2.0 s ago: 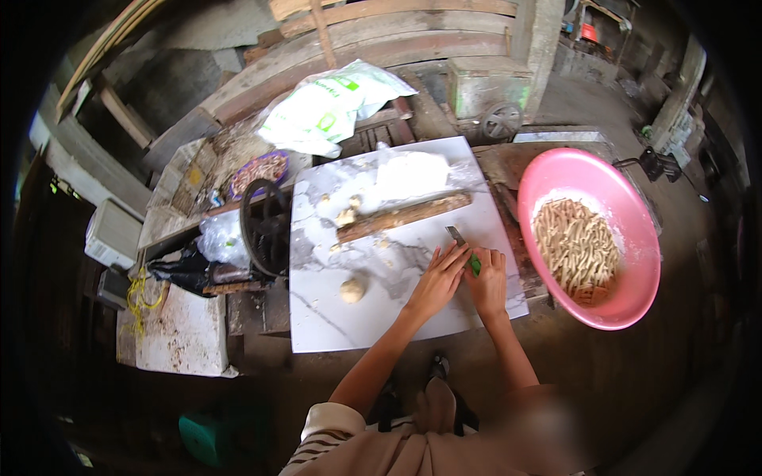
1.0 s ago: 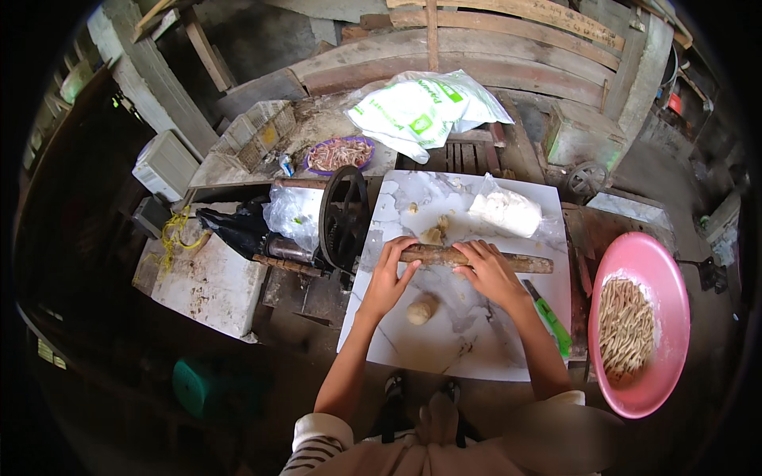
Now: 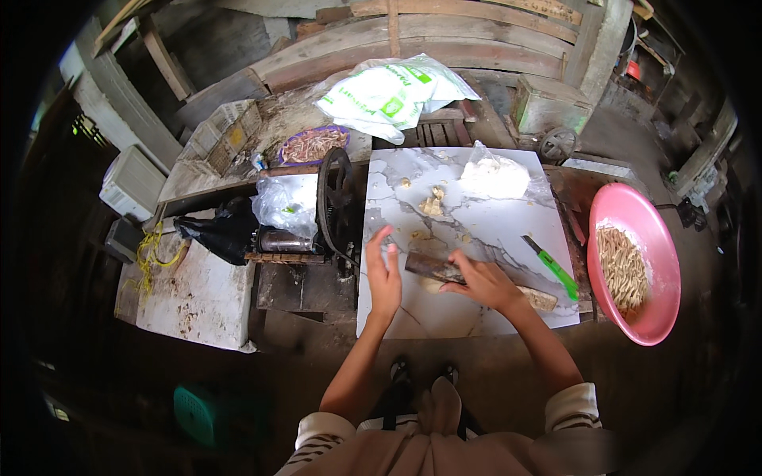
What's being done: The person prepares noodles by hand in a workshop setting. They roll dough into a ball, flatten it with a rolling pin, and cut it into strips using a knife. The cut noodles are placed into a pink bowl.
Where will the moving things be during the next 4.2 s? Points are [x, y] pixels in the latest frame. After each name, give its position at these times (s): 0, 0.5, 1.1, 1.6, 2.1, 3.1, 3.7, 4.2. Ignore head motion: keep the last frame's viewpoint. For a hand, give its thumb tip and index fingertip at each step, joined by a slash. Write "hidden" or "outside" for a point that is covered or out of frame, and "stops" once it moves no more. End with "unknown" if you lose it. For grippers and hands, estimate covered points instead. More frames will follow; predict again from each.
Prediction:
wooden rolling pin: [480, 282] [472, 269] [468, 269] [467, 264] [468, 274] [471, 301] [472, 301] [467, 283]
large piece of dough: [432, 282] [432, 283] [432, 280] [431, 270] [432, 281] [429, 300] [426, 297] hidden
left hand: [396, 245]/[395, 229] [413, 241]/[397, 226] [410, 237]/[390, 219] [405, 230]/[389, 208] [409, 252]/[393, 222] [412, 295]/[394, 265] [417, 293]/[399, 266] [422, 267]/[410, 242]
right hand: [444, 289]/[456, 261] [433, 253]/[440, 232] [436, 242]/[447, 222] [436, 226]/[450, 201] [436, 241]/[449, 215] [432, 291]/[443, 263] [429, 296]/[438, 267] [428, 268]/[441, 241]

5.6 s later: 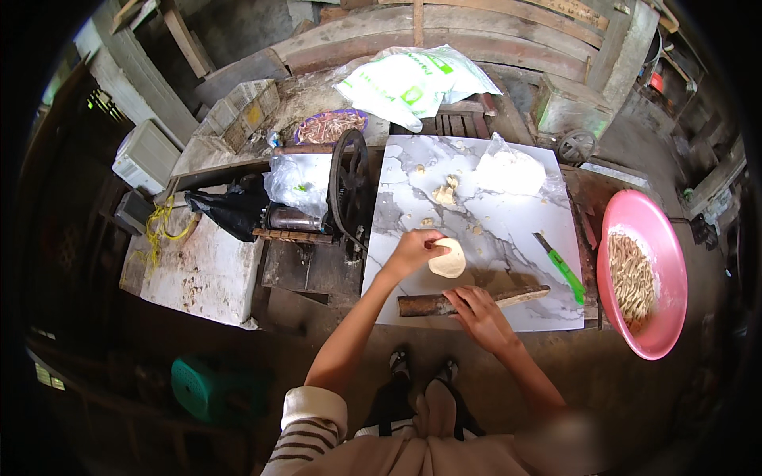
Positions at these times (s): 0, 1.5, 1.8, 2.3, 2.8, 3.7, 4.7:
wooden rolling pin: [474, 301] [476, 260] [479, 276] [474, 255] [473, 252] [474, 274] [473, 245]
left hand: [448, 251]/[446, 242] [425, 216]/[403, 196] [426, 252]/[405, 231] [419, 212]/[402, 193] [423, 205]/[408, 184] [428, 259]/[407, 232] [438, 210]/[416, 186]
right hand: [457, 316]/[448, 293] [452, 229]/[462, 209] [454, 266]/[463, 243] [443, 217]/[457, 197] [445, 213]/[459, 193] [443, 264]/[455, 239] [448, 216]/[457, 197]

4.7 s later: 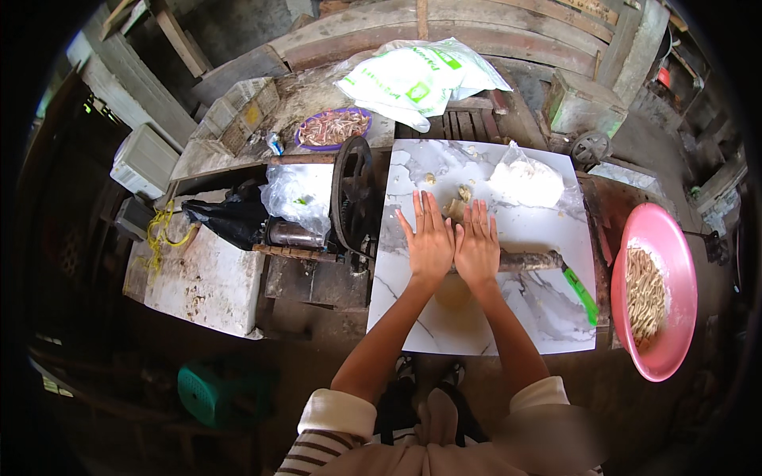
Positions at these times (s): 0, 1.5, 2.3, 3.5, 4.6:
wooden rolling pin: [486, 263] [500, 286] [498, 283] [496, 276] [495, 287]
left hand: [449, 225]/[426, 199] [431, 250]/[420, 228] [430, 259]/[413, 231] [427, 245]/[399, 217] [432, 272]/[411, 242]
right hand: [459, 231]/[469, 211] [469, 253]/[479, 243] [463, 252]/[471, 227] [456, 240]/[469, 203] [447, 271]/[461, 240]

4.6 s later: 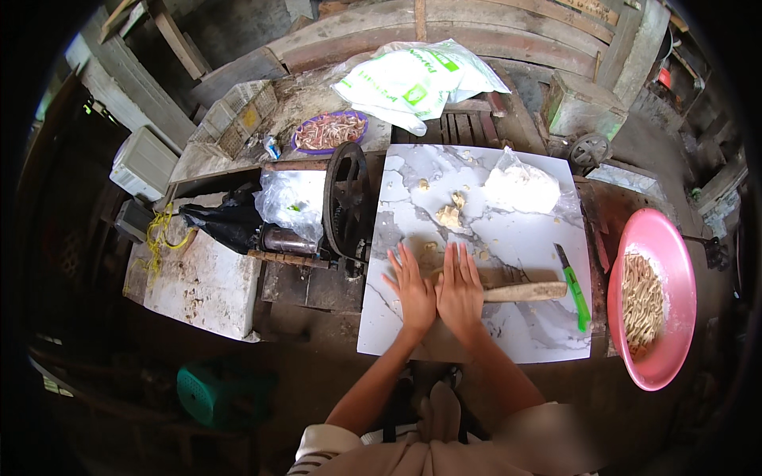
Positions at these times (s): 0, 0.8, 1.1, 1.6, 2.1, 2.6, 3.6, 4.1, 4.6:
wooden rolling pin: [488, 294] [488, 277] [487, 297] [486, 307] [489, 298] [487, 283] [485, 280] stops
left hand: [425, 278]/[404, 249] [427, 232]/[401, 211] [424, 277]/[407, 249] [433, 321]/[429, 301] [427, 294]/[417, 280] [417, 268]/[396, 246] [417, 264]/[388, 239] [417, 256]/[390, 235] [416, 256]/[391, 236]
right hand: [440, 278]/[454, 247] [439, 235]/[454, 207] [433, 283]/[445, 254] [468, 319]/[470, 293] [453, 296]/[459, 277] [452, 267]/[460, 242] [446, 261]/[454, 235] [442, 256]/[451, 232] [437, 259]/[445, 233]

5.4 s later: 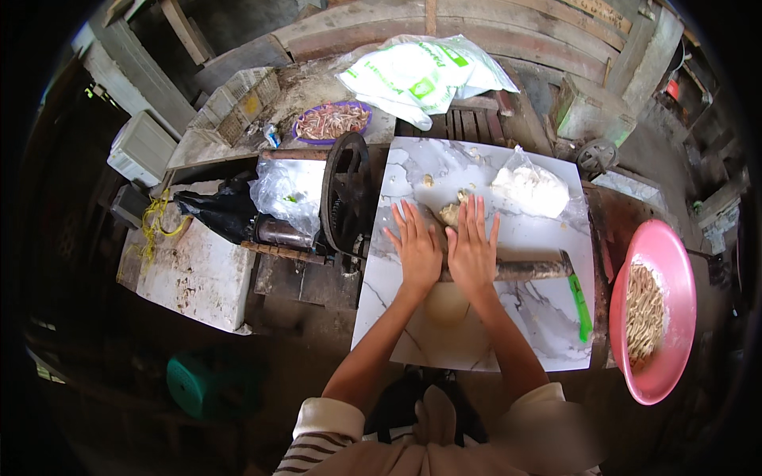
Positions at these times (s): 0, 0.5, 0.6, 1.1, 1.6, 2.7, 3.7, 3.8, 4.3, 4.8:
wooden rolling pin: [489, 271] [492, 273] [492, 270] [493, 269] [492, 274] [483, 301] [474, 279] [478, 292] [475, 270] [477, 268]
large piece of dough: [446, 297] [446, 299] [445, 300] [445, 299] [443, 302] [441, 288] [434, 297] [429, 300] [443, 298] [444, 299]
left hand: [431, 235]/[410, 210] [432, 232]/[410, 207] [432, 224]/[408, 200] [428, 229]/[404, 200] [433, 242]/[406, 213] [413, 300]/[405, 284] [401, 266]/[375, 243] [415, 298]/[388, 272] [403, 242]/[378, 216] [407, 230]/[383, 205]
right hand: [452, 234]/[466, 208] [452, 236]/[469, 210] [452, 227]/[470, 203] [448, 228]/[463, 202] [444, 241]/[458, 213] [445, 303]/[451, 279] [422, 261]/[428, 233] [431, 295]/[437, 266] [441, 233]/[450, 208] [443, 226]/[453, 204]

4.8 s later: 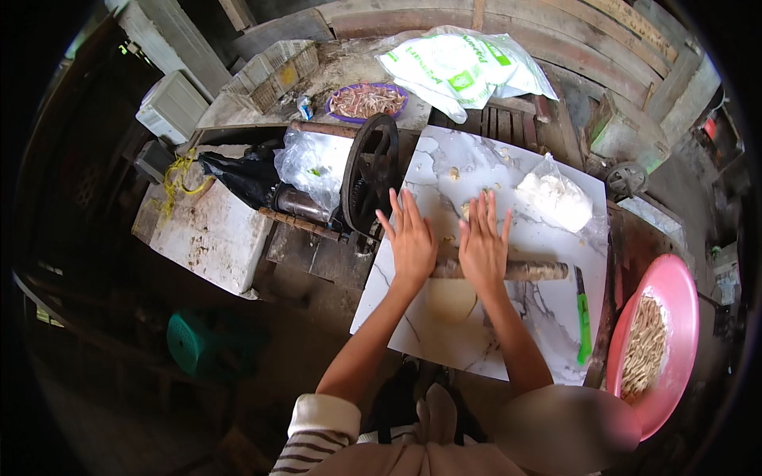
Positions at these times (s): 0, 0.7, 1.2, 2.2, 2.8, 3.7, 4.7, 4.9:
wooden rolling pin: [489, 270] [490, 268] [492, 310] [554, 248] stops
green utility knife: [583, 314] [583, 314] [583, 314] [580, 316] [523, 291] [499, 274] [536, 284] [536, 284]
small dough trimming: hidden hidden hidden hidden hidden hidden [453, 258] [470, 258]
left hand: [426, 220]/[406, 192] [438, 215]/[420, 190] [440, 320]/[443, 294] [531, 266]/[541, 247] [422, 300]/[420, 279] [432, 300]/[440, 276] [456, 267]/[452, 254] [469, 261]/[463, 248]
right hand: [462, 223]/[476, 202] [462, 220]/[482, 199] [458, 321]/[467, 294] [570, 304]/[584, 291] [487, 281]/[488, 269] [472, 276]/[474, 276] [511, 278]/[524, 264] [483, 269]/[493, 250]

